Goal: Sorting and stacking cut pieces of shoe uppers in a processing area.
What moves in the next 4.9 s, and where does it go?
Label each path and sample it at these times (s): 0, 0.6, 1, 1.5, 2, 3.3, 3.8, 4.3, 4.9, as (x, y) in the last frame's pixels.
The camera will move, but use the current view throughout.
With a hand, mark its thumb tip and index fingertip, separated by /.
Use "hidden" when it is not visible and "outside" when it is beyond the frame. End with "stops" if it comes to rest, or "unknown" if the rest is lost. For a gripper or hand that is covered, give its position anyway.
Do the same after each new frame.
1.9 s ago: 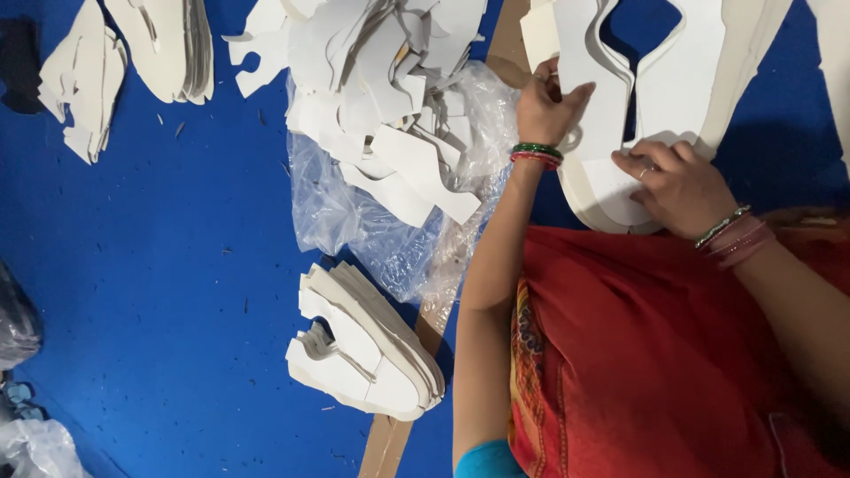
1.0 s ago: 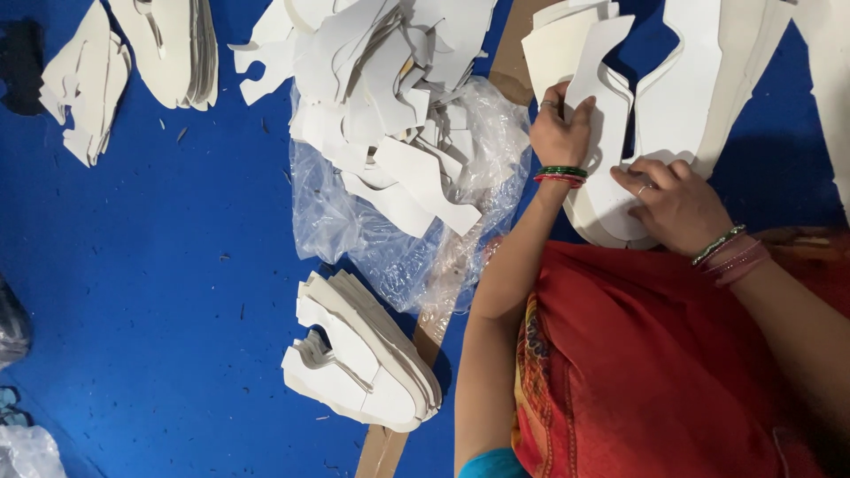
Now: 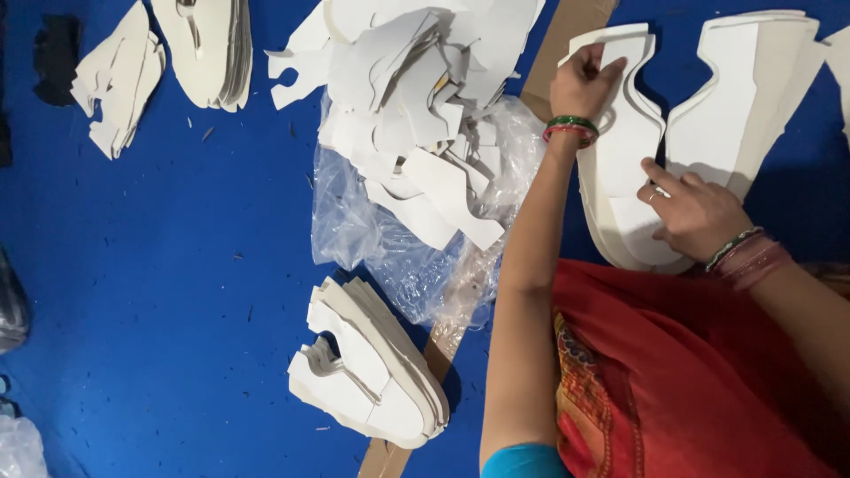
white side panel: (627, 122) (623, 127) (619, 124) (625, 123) (626, 122) hidden hidden (600, 125) (600, 125)
left hand: (625, 63)/(601, 53) (594, 116)/(592, 101) (595, 61)/(584, 59) (598, 51)/(592, 54) (610, 55)/(587, 42) unknown
right hand: (660, 241)/(644, 198) (667, 222)/(646, 195) (659, 234)/(644, 196) stops

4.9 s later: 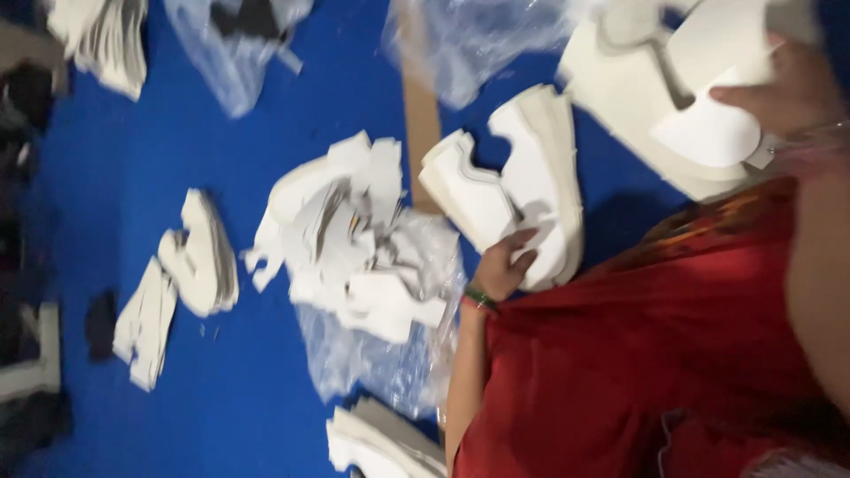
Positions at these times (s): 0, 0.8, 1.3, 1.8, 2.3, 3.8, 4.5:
cream U-shaped shoe upper: (635, 106) (497, 204) (533, 192) (491, 194) stops
white half-round toe piece: (707, 133) (540, 255) (544, 247) stops
white side panel: hidden hidden (398, 272) (449, 209) (526, 222) (564, 155) (559, 156)
small white notched heel piece: (394, 291) (394, 291) (440, 303) (469, 230) hidden (452, 323) (452, 323)
left hand: (535, 257)/(534, 233) (512, 223)/(478, 219) (414, 268)/(377, 277) (413, 252)/(396, 250) (477, 244)/(477, 235) (555, 259)/(555, 230) (554, 256)/(557, 231)
right hand: (717, 99)/(745, 58) (590, 229)/(603, 198) (640, 179)/(634, 178) (588, 240)/(580, 224) (546, 243)/(528, 209) (564, 168)/(562, 149) (568, 172)/(567, 155)

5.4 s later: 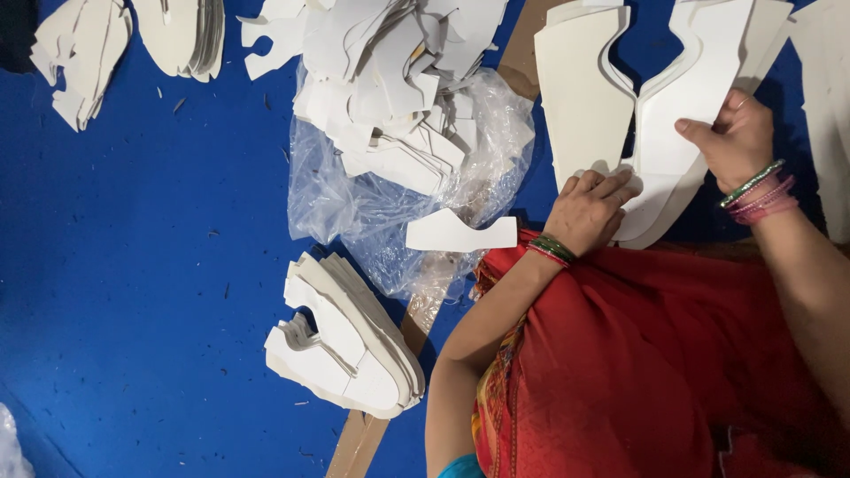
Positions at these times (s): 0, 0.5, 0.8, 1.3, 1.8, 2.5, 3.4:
left hand: (616, 212)/(637, 188) (615, 212)/(638, 185) (614, 212)/(636, 185) (619, 209)/(637, 182) (662, 183)/(660, 126) stops
right hand: (679, 123)/(689, 98) (677, 123)/(690, 105) (676, 122)/(686, 106) (670, 123)/(688, 108) (675, 112)/(690, 93) (714, 40)/(719, 14) (710, 37)/(716, 9)

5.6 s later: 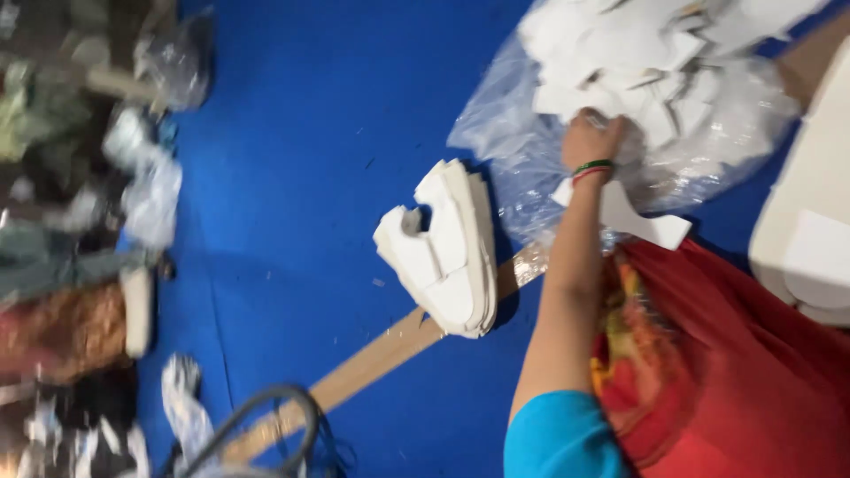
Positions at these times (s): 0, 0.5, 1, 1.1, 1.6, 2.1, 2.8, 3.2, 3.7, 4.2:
white side panel: (591, 100) (564, 86) (735, 44) (798, 99) outside (666, 0) stops
white side panel: hidden hidden hidden hidden (619, 103) (619, 103) (630, 97) (630, 96) (716, 78) (723, 137)
left hand: (622, 116)/(597, 115) (575, 110)/(574, 112) (648, 101)/(662, 70) (690, 121)/(717, 93) (813, 168)/(812, 163) (573, 141)/(559, 117) (650, 117)/(643, 84) (641, 113)/(643, 99) (658, 85)/(649, 67) (631, 116)/(626, 96)

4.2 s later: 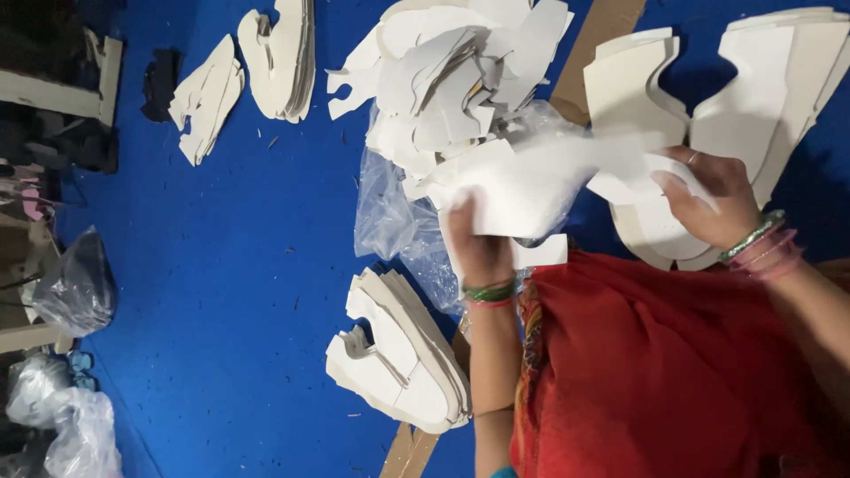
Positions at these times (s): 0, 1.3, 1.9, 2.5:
white side panel: (558, 175) (641, 129) stops
left hand: (476, 201)/(466, 186) (640, 151)/(630, 140) (646, 154)/(636, 145) (646, 156)/(636, 144)
right hand: (652, 183)/(650, 162) (672, 226)/(663, 205) (672, 231)/(664, 209) (667, 231)/(663, 191)

